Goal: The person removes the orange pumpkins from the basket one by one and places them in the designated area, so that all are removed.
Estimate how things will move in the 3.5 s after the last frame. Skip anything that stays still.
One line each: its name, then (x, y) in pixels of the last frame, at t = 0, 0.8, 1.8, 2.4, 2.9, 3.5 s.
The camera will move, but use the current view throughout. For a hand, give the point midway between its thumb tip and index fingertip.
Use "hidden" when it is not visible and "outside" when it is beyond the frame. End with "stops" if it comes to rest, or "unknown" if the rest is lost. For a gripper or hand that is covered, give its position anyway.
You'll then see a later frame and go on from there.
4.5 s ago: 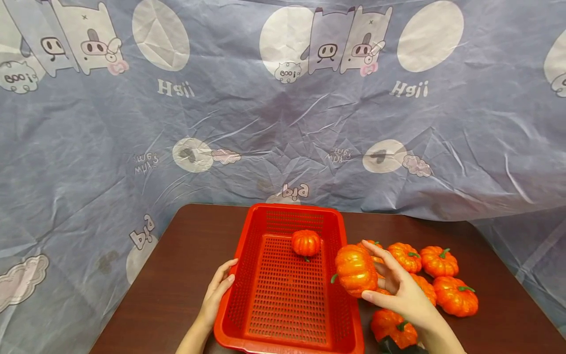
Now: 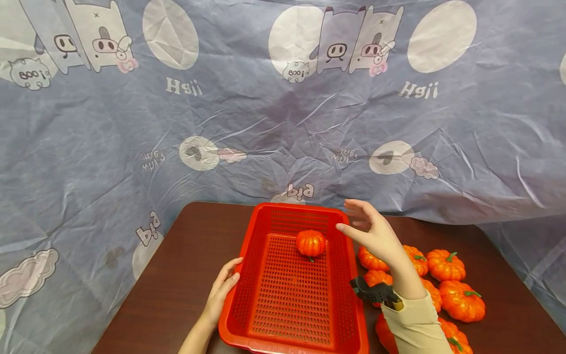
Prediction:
orange pumpkin: (310, 243) (310, 243) (303, 243) (297, 241) (293, 229) (328, 217)
right hand: (349, 214) (312, 216) (310, 237) (302, 237) (302, 226) (340, 215)

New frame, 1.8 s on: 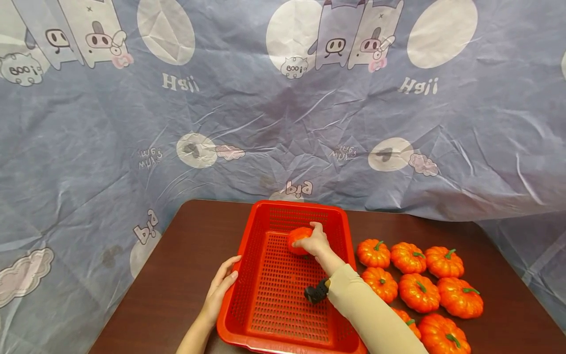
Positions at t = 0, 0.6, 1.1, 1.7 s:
orange pumpkin: (302, 241) (295, 239) (292, 226) (327, 215)
right hand: (309, 234) (301, 235) (300, 224) (338, 213)

